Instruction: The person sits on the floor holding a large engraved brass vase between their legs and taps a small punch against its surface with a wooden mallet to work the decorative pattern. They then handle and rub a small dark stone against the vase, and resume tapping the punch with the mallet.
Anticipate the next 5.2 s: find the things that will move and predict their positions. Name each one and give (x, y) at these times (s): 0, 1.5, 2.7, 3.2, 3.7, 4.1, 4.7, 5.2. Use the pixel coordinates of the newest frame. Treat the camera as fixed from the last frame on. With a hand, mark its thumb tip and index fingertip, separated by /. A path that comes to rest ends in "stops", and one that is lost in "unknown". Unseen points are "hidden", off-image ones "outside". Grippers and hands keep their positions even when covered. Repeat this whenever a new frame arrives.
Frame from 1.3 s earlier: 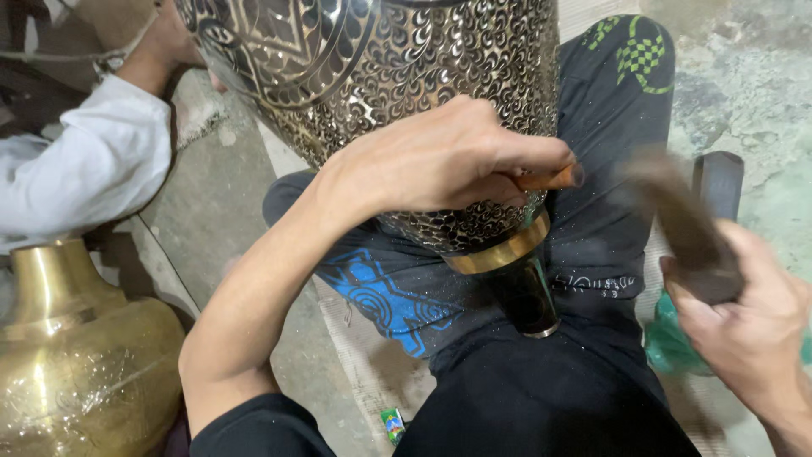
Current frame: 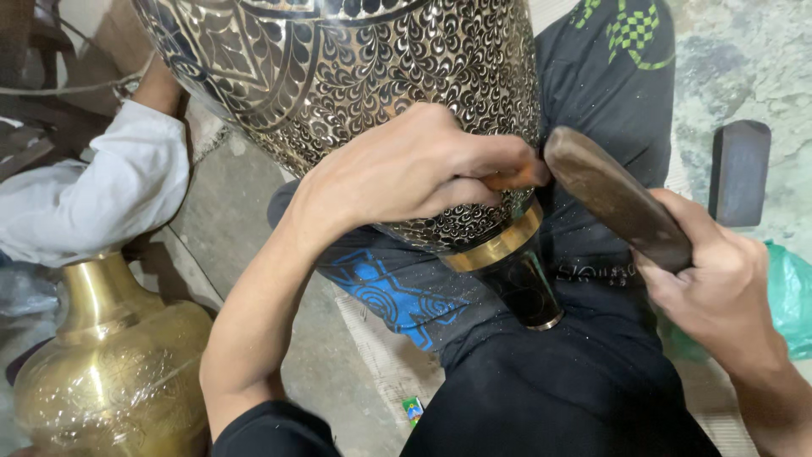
small orange-handled metal punch: (518, 176) (547, 169) (547, 171) (557, 157) (556, 164) (545, 138) stops
flat wooden mallet stick: (620, 199) (740, 202) (653, 216) (634, 181) (746, 200) (606, 170) (731, 156) (695, 163)
left hand: (500, 202)/(527, 173) (529, 200)/(562, 148) (518, 198)/(533, 162) (531, 193)/(550, 147) (528, 194)/(563, 149) (532, 181)/(540, 126) (530, 177)/(541, 125) (530, 173)/(544, 123)
right hand: (641, 252)/(656, 206) (669, 264)/(701, 233) (662, 276)/(686, 249) (647, 266)/(666, 226) (645, 252)/(666, 238) (637, 239)/(645, 202) (690, 238)/(721, 213) (692, 235)/(717, 199)

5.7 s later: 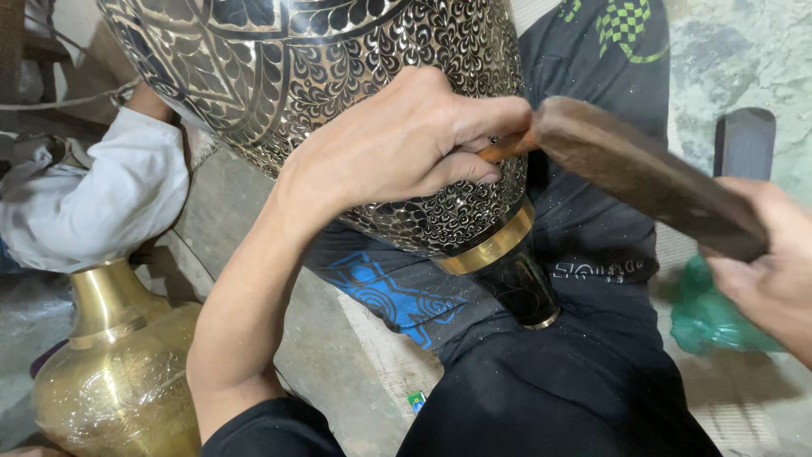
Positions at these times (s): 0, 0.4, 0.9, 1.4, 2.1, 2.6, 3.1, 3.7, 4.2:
small orange-handled metal punch: (510, 147) (508, 143) (516, 121) (512, 122) (514, 121) (515, 123) (515, 120) (497, 96) (496, 104)
flat wooden mallet stick: (653, 178) (656, 176) (702, 129) (613, 153) (681, 147) (749, 144) (713, 142) (719, 112) (682, 90)
left hand: (505, 183)/(509, 133) (508, 177)/(516, 126) (498, 162)/(509, 117) (504, 161)/(505, 112) (502, 157)/(521, 109) (498, 159)/(512, 109) (501, 157)/(515, 111) (494, 142)/(502, 84) (495, 146)/(468, 107)
right hand: (692, 252)/(695, 197) (706, 248)/(713, 201) (705, 229)/(726, 217) (674, 236)/(674, 181) (702, 218)/(711, 211) (707, 225)/(741, 199) (707, 230)/(723, 198) (717, 216)/(732, 181) (724, 198)/(734, 161)

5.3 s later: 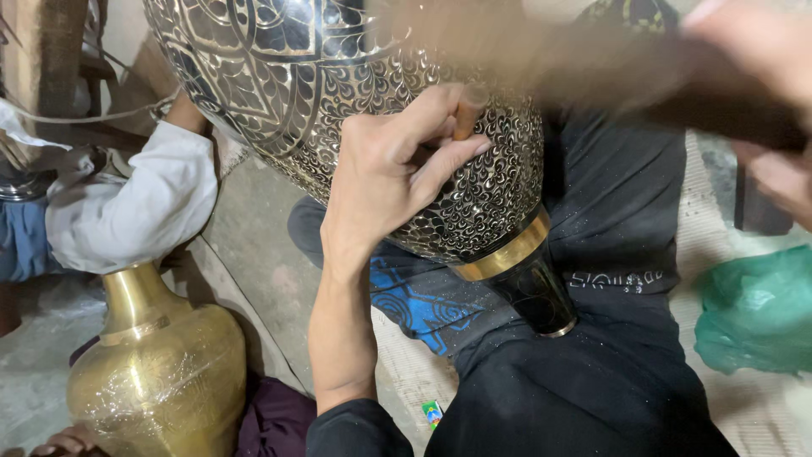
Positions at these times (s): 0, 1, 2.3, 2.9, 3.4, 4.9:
small orange-handled metal punch: (466, 117) (469, 116) (442, 114) (395, 144) (397, 162) hidden
flat wooden mallet stick: (609, 70) (585, 63) (753, 7) (581, 33) (501, 46) (465, 93)
left hand: (484, 144)/(468, 105) (485, 142)/(470, 105) (463, 130)/(441, 107) (429, 137)/(396, 117) (420, 140)/(399, 140) (425, 149)/(404, 147)
right hand: (722, 139)/(693, 43) (697, 112)/(674, 55) (724, 88)/(679, 5) (720, 65)/outside (681, 47)/outside (666, 32)/outside

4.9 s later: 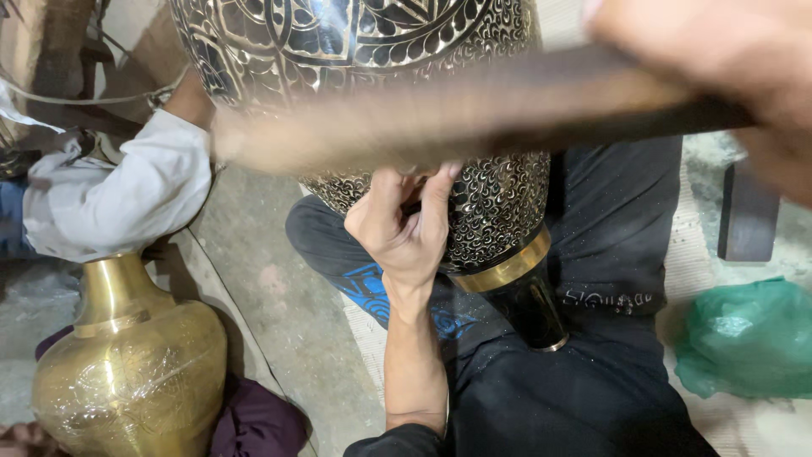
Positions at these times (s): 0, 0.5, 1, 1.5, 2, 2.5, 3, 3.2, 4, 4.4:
small orange-handled metal punch: hidden hidden (392, 186) (405, 183) (417, 179) (430, 176) hidden hidden hidden (438, 176)
flat wooden mallet stick: (495, 112) (483, 120) (537, 65) (454, 169) (480, 151) (566, 94) (493, 125) (496, 122) (516, 135) (512, 125)
left hand: (448, 162)/(429, 159) (446, 165)/(425, 173) (427, 163)/(400, 162) (425, 195)/(403, 188) (418, 178)/(404, 192) (466, 173)/(439, 175) (456, 177)/(438, 171) (460, 176)/(438, 174) (465, 172)/(444, 168) (464, 173)/(448, 173)
right hand: (697, 73)/(604, 31) (677, 85)/(603, 41) (642, 25)/(606, 2) (562, 105)/(512, 53) (676, 132)/(609, 67) (678, 122)/(658, 49) (688, 117)/(630, 54) (682, 120)/(621, 53) (658, 113)/(612, 49) (662, 102)/(617, 47)

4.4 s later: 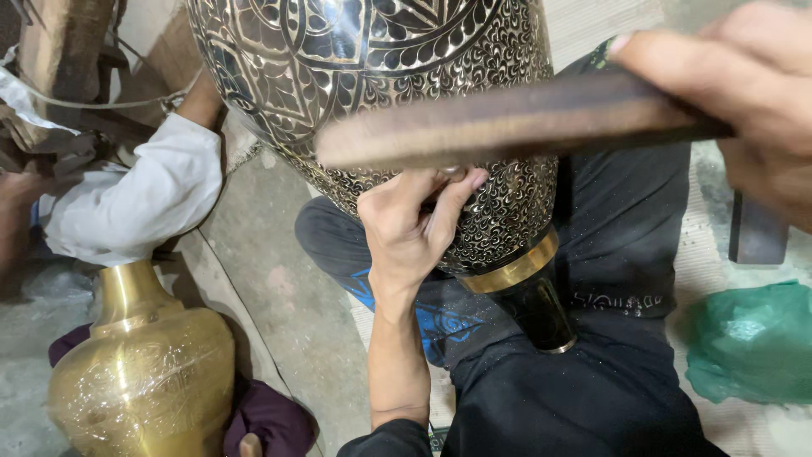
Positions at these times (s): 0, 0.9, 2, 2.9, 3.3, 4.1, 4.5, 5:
small orange-handled metal punch: (449, 174) (427, 171) (402, 198) hidden hidden hidden hidden hidden
flat wooden mallet stick: (527, 121) (513, 76) (601, 93) (498, 179) (518, 172) (560, 157) (555, 148) (497, 154)
left hand: (476, 170)/(459, 170) (453, 169)/(434, 162) (434, 189)/(410, 179) (441, 203)/(431, 207) (441, 199)/(432, 205) (452, 195)/(438, 206) (459, 189)/(443, 190) (453, 192)/(441, 196)
right hand: (686, 95)/(639, 36) (668, 130)/(635, 35) (730, 125)/(690, 40) (705, 145)/(624, 81) (712, 155)/(639, 73) (759, 113)/(677, 57) (750, 108)/(683, 38) (742, 99)/(660, 23)

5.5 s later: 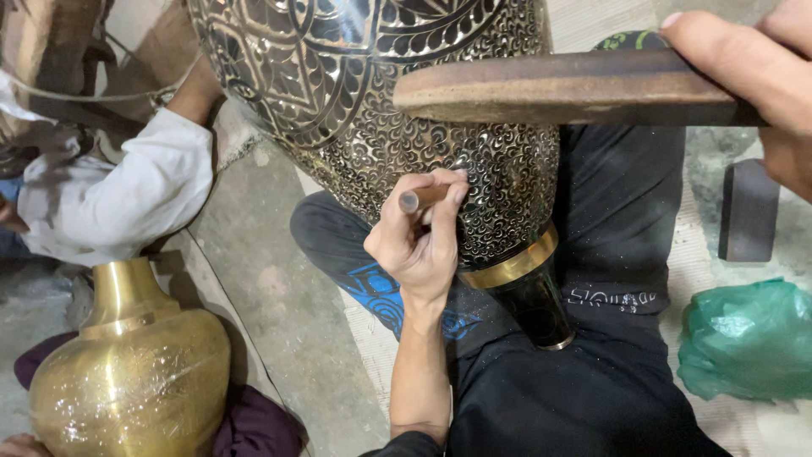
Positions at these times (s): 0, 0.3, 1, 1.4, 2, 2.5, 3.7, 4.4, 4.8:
small orange-handled metal punch: (425, 197) (445, 193) (503, 181) (506, 175) (510, 175) (502, 183) (518, 173) (513, 158) (522, 164)
flat wooden mallet stick: (584, 89) (502, 151) (633, 120) (783, 188) (753, 169) (677, 201) (748, 186) (756, 154) hidden
left hand: (450, 186)/(434, 179) (452, 189)/(437, 198) (493, 201)/(505, 180) (495, 201)/(505, 175) (497, 200)/(506, 174) (495, 196)/(513, 174) (502, 193)/(519, 170) (501, 191)/(518, 151) (504, 188)/(531, 157)
right hand: (730, 88)/(667, 31) (708, 123)/(655, 62) (702, 197)/(685, 137) (723, 218)/(722, 200) (757, 218)/(754, 191) (752, 229)/(751, 204) (769, 255)/(768, 244) (791, 244)/(788, 244) (781, 243)/(786, 238)

